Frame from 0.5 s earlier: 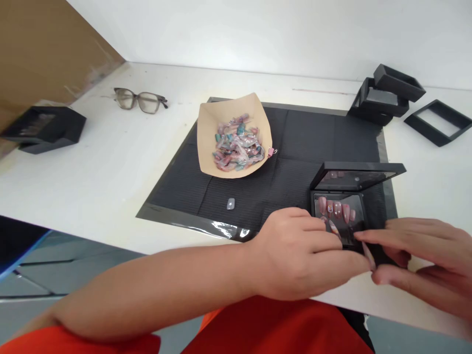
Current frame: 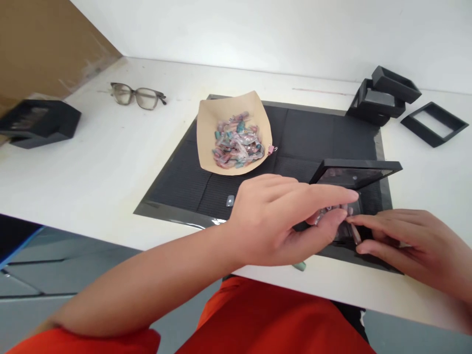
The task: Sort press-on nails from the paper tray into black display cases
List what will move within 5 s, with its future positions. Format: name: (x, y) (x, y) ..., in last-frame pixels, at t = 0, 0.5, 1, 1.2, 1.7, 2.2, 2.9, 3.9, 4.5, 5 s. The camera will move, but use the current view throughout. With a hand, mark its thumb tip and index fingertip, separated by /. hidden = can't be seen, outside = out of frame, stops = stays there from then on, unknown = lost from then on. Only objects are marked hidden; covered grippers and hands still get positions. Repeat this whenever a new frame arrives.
long pointed pink press-on nail: (355, 233) (354, 236) (353, 236) (351, 238) (349, 237) (347, 233) (345, 229) (343, 228) (341, 219) (341, 232)
left hand: (338, 208)/(355, 209) (338, 246)/(332, 229) (319, 222)/(302, 217) (316, 224)/(302, 218) (320, 235)/(299, 235) (322, 240)/(306, 236) (319, 238)/(304, 235) (319, 237)/(308, 235) stops
right hand: (358, 243)/(340, 228) (355, 243)/(344, 230) (356, 242)/(344, 229) (355, 245)/(339, 231) (351, 244)/(338, 228) (353, 241)/(337, 224) (353, 235)/(336, 222) (351, 236)/(340, 220) (352, 235)/(340, 209) (351, 226)/(340, 223)

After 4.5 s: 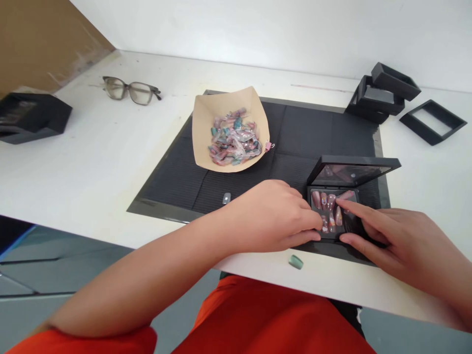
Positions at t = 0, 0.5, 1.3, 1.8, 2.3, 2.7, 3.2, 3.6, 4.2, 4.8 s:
long pointed pink press-on nail: (339, 216) (339, 230) (337, 232) (339, 228) (341, 225) (337, 224) (334, 222) (332, 223) (333, 225) (342, 221)
left hand: (317, 235)/(307, 231) (317, 235)/(306, 231) (332, 247)/(337, 220) (325, 234)/(319, 222) (319, 227)/(315, 214) (316, 224)/(308, 218) (319, 228)/(300, 222) (321, 232)/(301, 220) (322, 232)/(320, 223) (328, 232)/(319, 223)
right hand: (349, 232)/(338, 207) (349, 223)/(338, 221) (350, 219)/(342, 218) (343, 228)/(338, 224) (344, 230)/(353, 230) (343, 231)/(338, 226) (343, 229)/(336, 227) (348, 228)/(336, 228) (349, 229)/(334, 219) (347, 227)/(337, 219)

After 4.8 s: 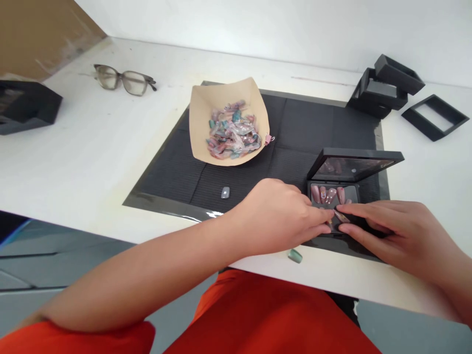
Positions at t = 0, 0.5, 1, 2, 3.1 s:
long pointed pink press-on nail: (341, 216) (336, 220) (332, 212) (337, 213) (338, 222)
left hand: (327, 226)/(318, 218) (323, 221)/(311, 212) (327, 225)/(309, 217) (328, 228)/(310, 214) (354, 252)/(305, 224)
right hand: (347, 222)/(337, 214) (349, 227)/(339, 224) (342, 213)/(344, 221) (350, 215)/(336, 215) (347, 227)/(346, 235)

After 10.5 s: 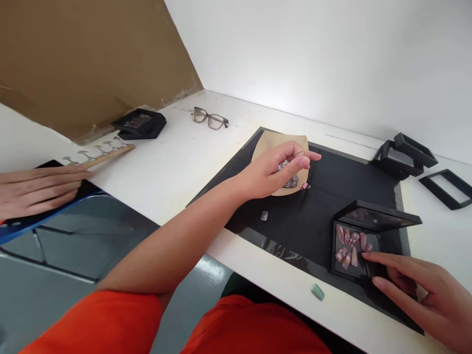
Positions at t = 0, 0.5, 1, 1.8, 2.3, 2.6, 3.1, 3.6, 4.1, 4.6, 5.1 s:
glittery mauve press-on nail: hidden hidden hidden hidden hidden hidden hidden (397, 263) (401, 277) (404, 286) (406, 294)
left hand: (318, 160)/(299, 170) (313, 151)/(293, 168) (312, 142)/(295, 164) (301, 135)/(284, 163) (297, 127)/(276, 159) (303, 128)/(280, 158) (320, 132)/(301, 164) (436, 292)/(386, 296) (419, 343)/(390, 316) (402, 317)/(383, 306) (394, 303)/(385, 294)
right hand: (370, 277)/(357, 260) (372, 278)/(357, 260) (373, 280)/(358, 262) (372, 279)/(358, 262) (373, 279)/(357, 260) (372, 278)/(357, 260) (374, 281)/(358, 262) (405, 280)/(384, 265) (402, 313)/(373, 301) (390, 290)/(384, 299) (413, 302)/(402, 304)

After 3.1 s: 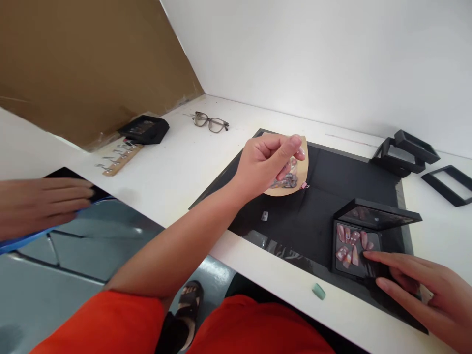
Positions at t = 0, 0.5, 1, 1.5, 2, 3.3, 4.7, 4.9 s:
glittery mauve press-on nail: hidden (393, 261) (399, 275) (404, 285) (407, 293) (414, 317) hidden hidden
pink press-on nail with jeweled tip: hidden hidden hidden hidden hidden (369, 321) (372, 270) (384, 264)
left hand: (314, 132)/(298, 165) (431, 289)/(383, 294) (420, 342)/(391, 315) (403, 316)/(385, 306) (395, 302)/(387, 293) (460, 350)/(404, 320) (409, 250)/(396, 252) (396, 252)/(399, 248)
right hand: (375, 280)/(360, 261) (407, 278)/(385, 264) (402, 312)/(374, 300) (390, 289)/(385, 298) (414, 300)/(404, 303) (411, 337)/(396, 303) (366, 275)/(368, 275) (368, 271)/(379, 286)

